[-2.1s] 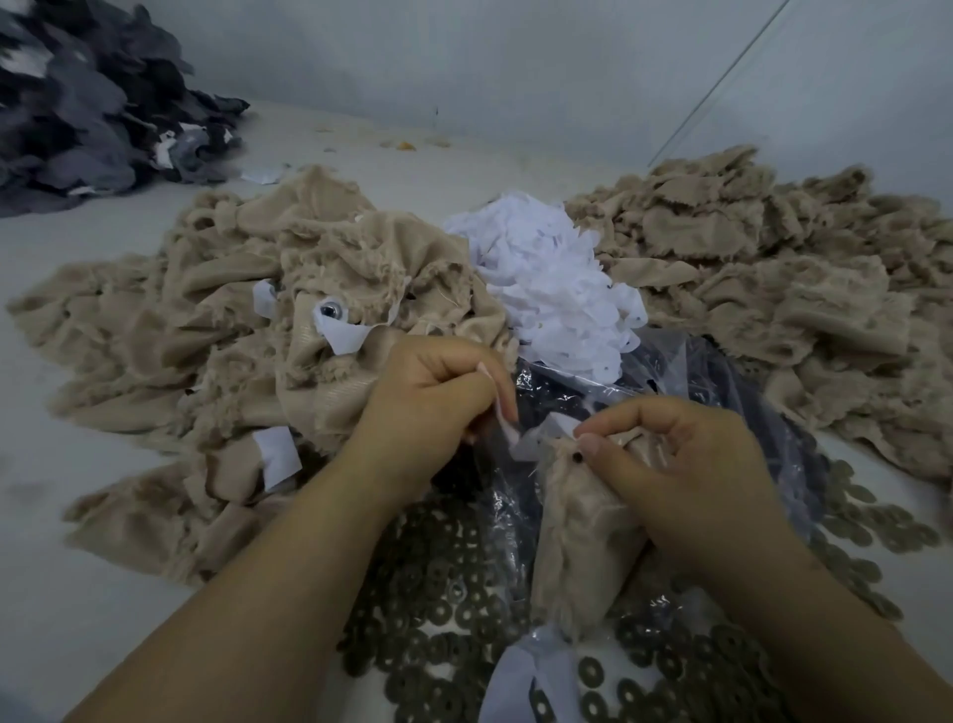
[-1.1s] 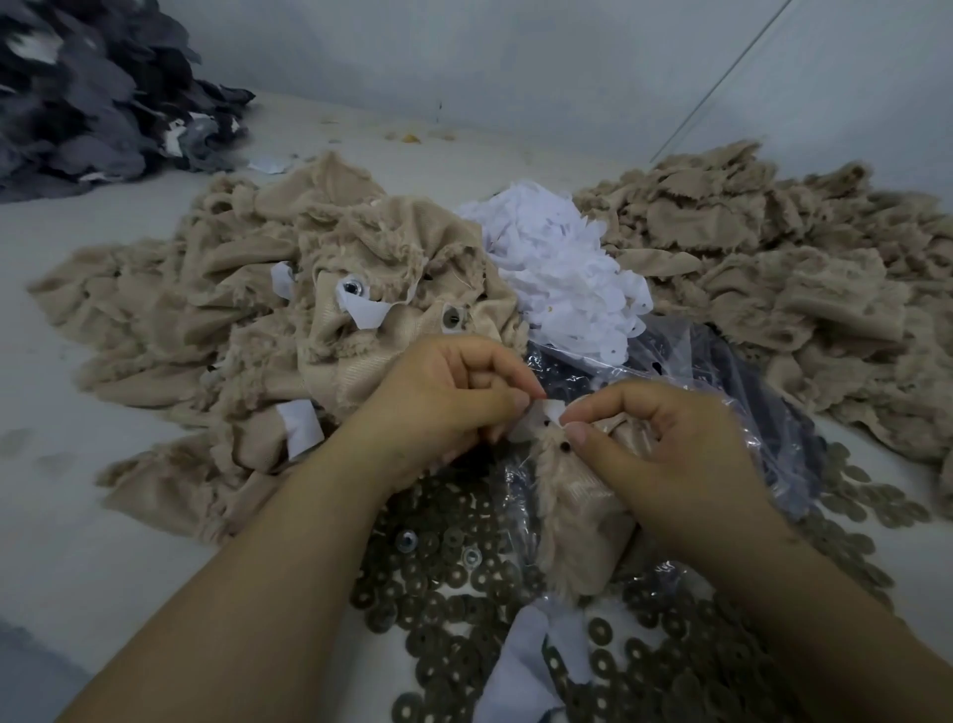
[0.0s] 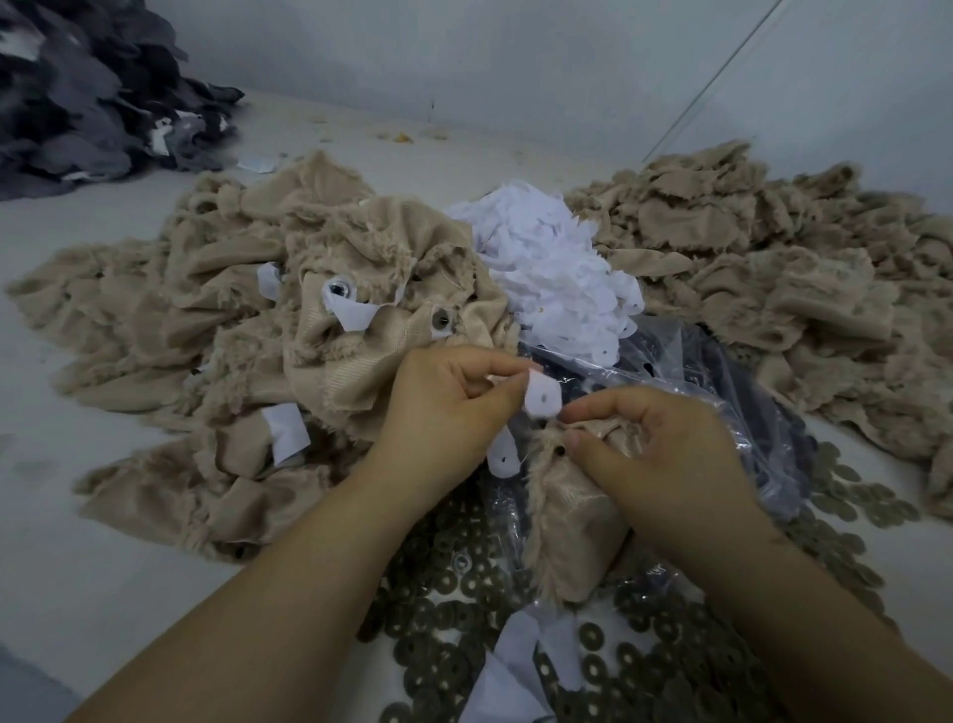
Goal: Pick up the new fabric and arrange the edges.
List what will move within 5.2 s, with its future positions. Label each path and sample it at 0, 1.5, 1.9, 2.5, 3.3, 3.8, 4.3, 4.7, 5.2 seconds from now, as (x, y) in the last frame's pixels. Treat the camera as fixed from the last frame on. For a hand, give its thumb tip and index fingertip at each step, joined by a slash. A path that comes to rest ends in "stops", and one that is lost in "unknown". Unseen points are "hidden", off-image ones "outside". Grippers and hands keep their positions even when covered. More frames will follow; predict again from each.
tan plush fabric piece: (578, 510) (575, 515) (568, 528) (568, 532) (574, 523) (574, 524) (573, 514) (571, 529) (577, 525)
white fabric strip: (529, 408) (528, 418) (577, 414) (566, 426) (568, 427) (570, 433) (566, 387) (573, 427) (594, 425)
left hand: (525, 369)/(544, 375) (550, 396)/(536, 394) (587, 423)/(596, 426) (578, 420)/(566, 394) (551, 413)/(569, 396) (545, 432)/(563, 406) (572, 369)/(569, 405) (600, 347)/(600, 401) (596, 397)/(569, 424)
right hand: (557, 430)/(561, 422) (556, 432)/(558, 420) (557, 432)/(544, 424) (551, 432)/(551, 446) (549, 420)/(546, 409) (552, 421)/(554, 410) (557, 422)/(549, 396) (559, 426)/(555, 438) (567, 416)/(560, 425)

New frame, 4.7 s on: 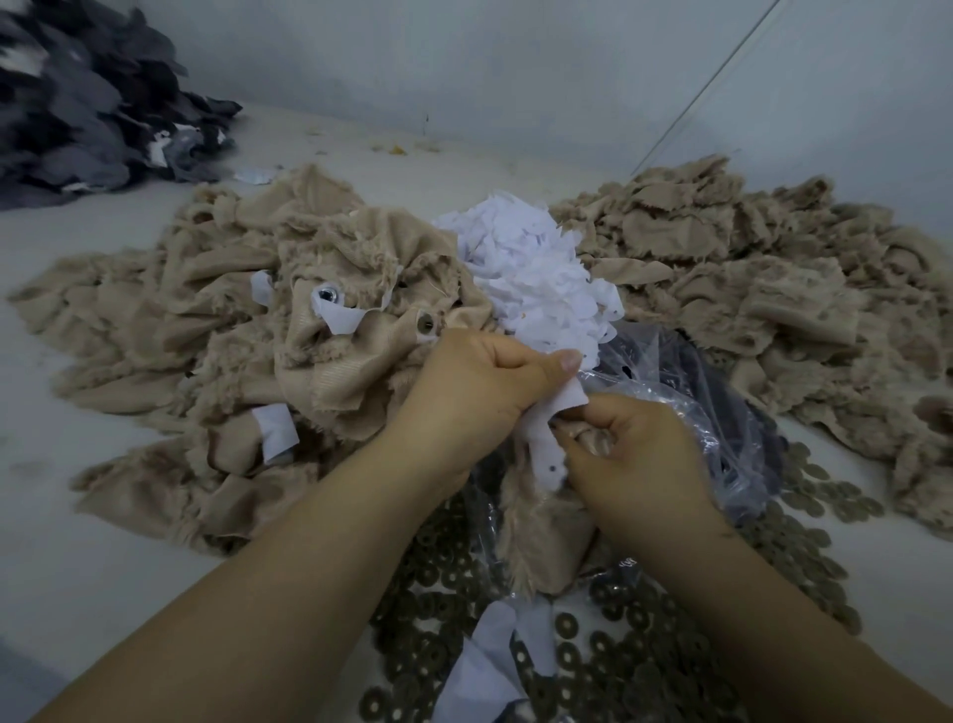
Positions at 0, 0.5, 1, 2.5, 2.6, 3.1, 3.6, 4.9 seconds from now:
tan plush fabric piece: (546, 522) (553, 519) (550, 504) (560, 502) (560, 502) (560, 506) (553, 504) (553, 502)
white fabric strip: (548, 425) (569, 424) (553, 397) (577, 409) (580, 407) (583, 405) (580, 413) (599, 400)
left hand: (573, 350)/(573, 400) (571, 397)/(546, 422) (548, 393)/(563, 408) (562, 420)/(550, 444) (563, 396)/(550, 440) (565, 414)/(562, 429) (551, 411)/(539, 424) (541, 406)/(546, 424)
right hand: (537, 426)/(531, 436) (545, 416)/(537, 424) (546, 408)/(548, 411) (548, 409)/(551, 406) (555, 404)/(551, 401) (550, 409)/(553, 406) (546, 414)/(547, 409) (559, 404)/(560, 402)

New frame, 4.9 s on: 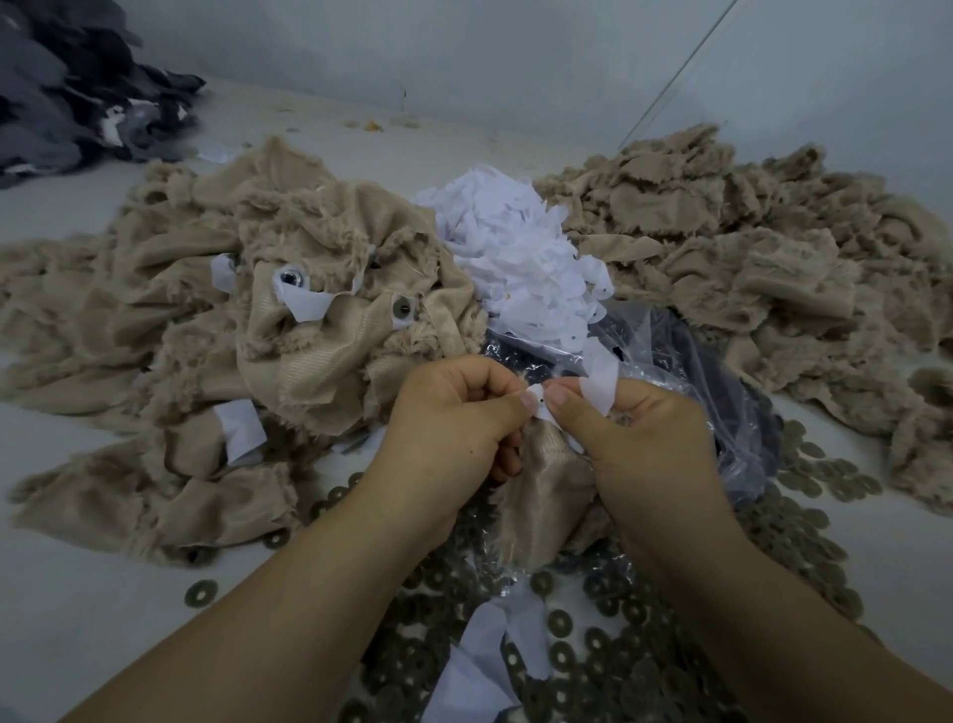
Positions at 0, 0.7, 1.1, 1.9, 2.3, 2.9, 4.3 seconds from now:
tan plush fabric piece: (543, 495) (550, 488) (551, 490) (556, 450) (552, 459) (548, 504) (548, 503)
left hand: (528, 393)/(533, 412) (529, 395)/(530, 418) (522, 402)/(524, 420) (563, 600)/(566, 595) (549, 589)/(547, 593) (553, 418)/(566, 418) (528, 412)/(538, 398)
right hand: (547, 390)/(549, 388) (553, 388)/(551, 390) (553, 390)/(544, 390) (552, 388)/(549, 391) (551, 386)/(548, 390) (541, 403)/(538, 389) (542, 394)/(531, 400)

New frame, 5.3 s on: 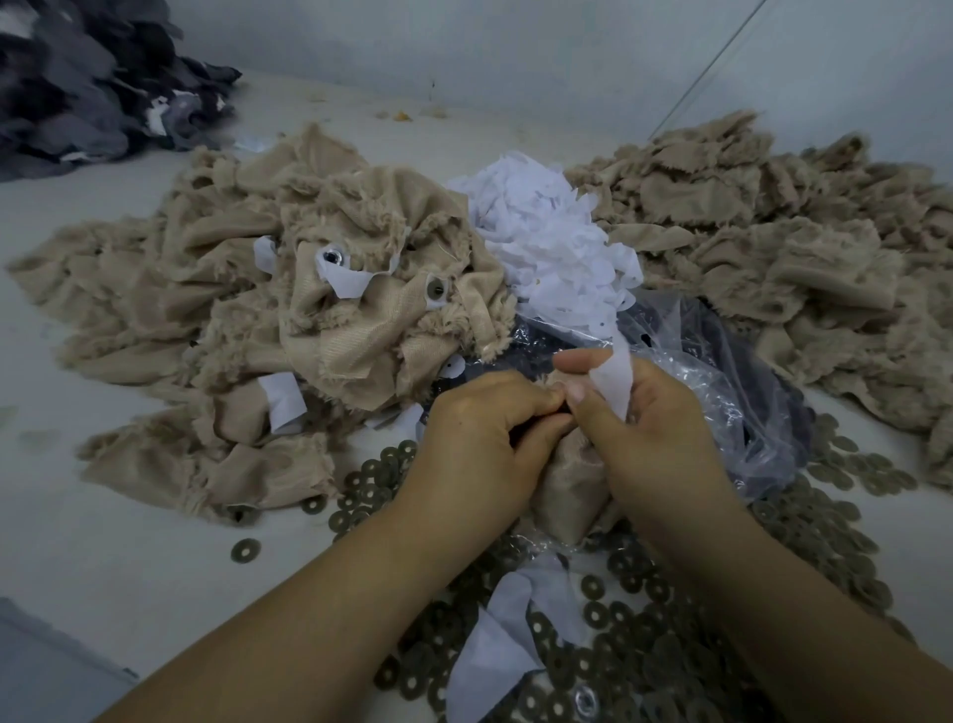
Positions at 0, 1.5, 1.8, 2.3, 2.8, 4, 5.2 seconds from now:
tan plush fabric piece: (572, 480) (561, 463) (560, 465) (549, 418) (571, 392) (598, 400) (586, 419)
white fabric strip: (612, 379) (558, 401) (553, 402) (582, 370) (600, 460) hidden (573, 379)
left hand: (564, 407)/(569, 401) (534, 386)/(534, 360) (525, 377)/(506, 395) (524, 325)/(522, 325) (549, 382)/(520, 377) (582, 511)/(585, 513) (562, 379)/(551, 395)
right hand: (566, 382)/(555, 366) (574, 368)/(560, 375) (565, 375)/(548, 379) (580, 338)/(534, 386) (577, 360)/(527, 363) (574, 368)/(526, 388) (607, 333)/(517, 357)

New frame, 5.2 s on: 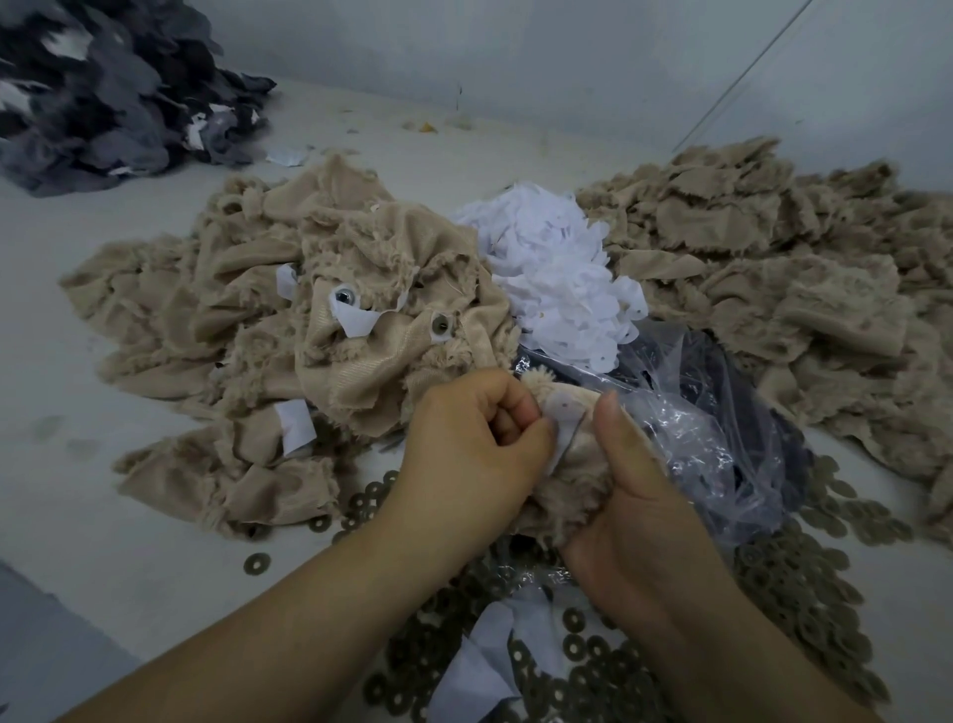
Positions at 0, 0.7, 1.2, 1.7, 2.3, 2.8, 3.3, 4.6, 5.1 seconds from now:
tan plush fabric piece: (570, 465) (561, 461) (575, 466) (575, 490) (567, 503) (557, 498) (562, 489) (564, 463) (577, 453)
white fabric strip: (561, 425) (558, 473) (563, 477) (566, 488) (564, 492) (555, 468) (545, 466) (510, 469) (521, 499)
left hand: (552, 422)/(539, 440) (531, 376)/(531, 413) (529, 371)/(536, 409) (548, 388)/(557, 383) (564, 427)/(583, 403) (527, 396)/(536, 403) (548, 396)/(527, 435) (548, 400)/(537, 429) (555, 411)/(546, 440)
right hand: (591, 388)/(510, 399) (564, 411)/(518, 409) (562, 412)/(520, 412) (561, 415)/(514, 414) (553, 428)/(520, 415) (560, 396)/(529, 426) (566, 410)/(526, 446) (547, 450)/(539, 415) (561, 434)/(577, 386)

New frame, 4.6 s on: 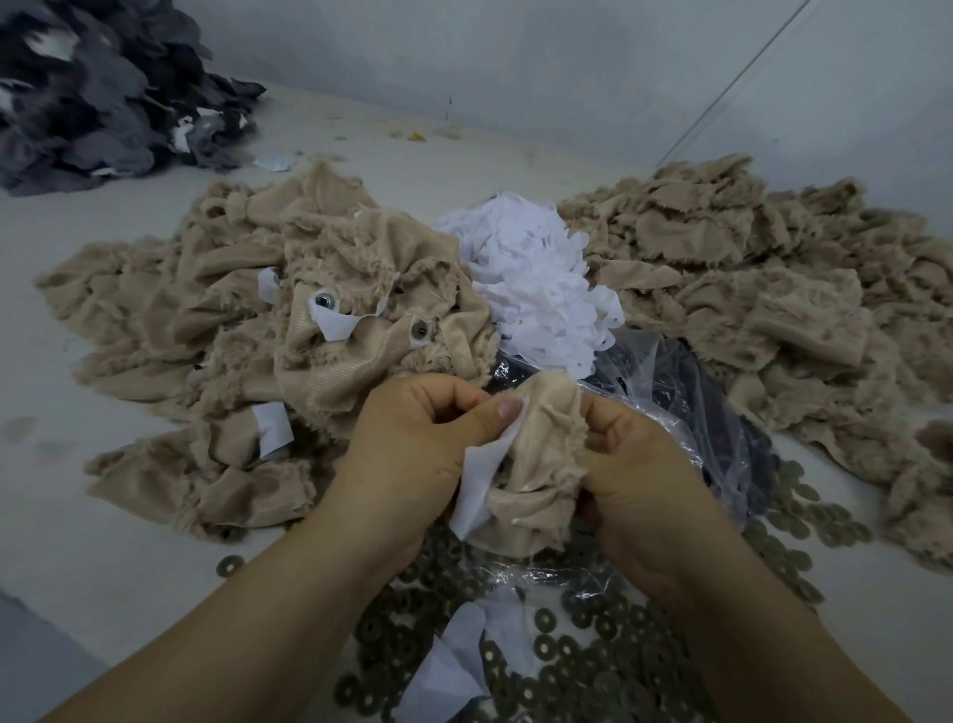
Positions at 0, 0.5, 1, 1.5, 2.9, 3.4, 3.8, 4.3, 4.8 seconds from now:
tan plush fabric piece: (536, 465) (549, 456) (552, 482) (559, 492) (564, 497) (566, 509) (564, 510) (561, 509) (565, 518)
white fabric strip: (482, 471) (494, 501) (496, 517) (531, 474) (546, 486) (542, 485) (538, 489) stops
left hand: (519, 404)/(511, 432) (528, 414)/(519, 443) (534, 417)/(520, 447) (531, 421)/(531, 431) (539, 438)/(523, 424) (531, 431)/(542, 418) (524, 425)/(537, 426) (528, 439)/(532, 427) (551, 461)/(560, 436)
right hand: (521, 453)/(513, 418) (535, 437)/(550, 391) (550, 431)/(513, 410) (546, 422)/(538, 400) (548, 421)/(540, 406) (541, 424)/(534, 403) (543, 428)/(530, 405) (542, 435)/(533, 415) (534, 446)/(526, 425)

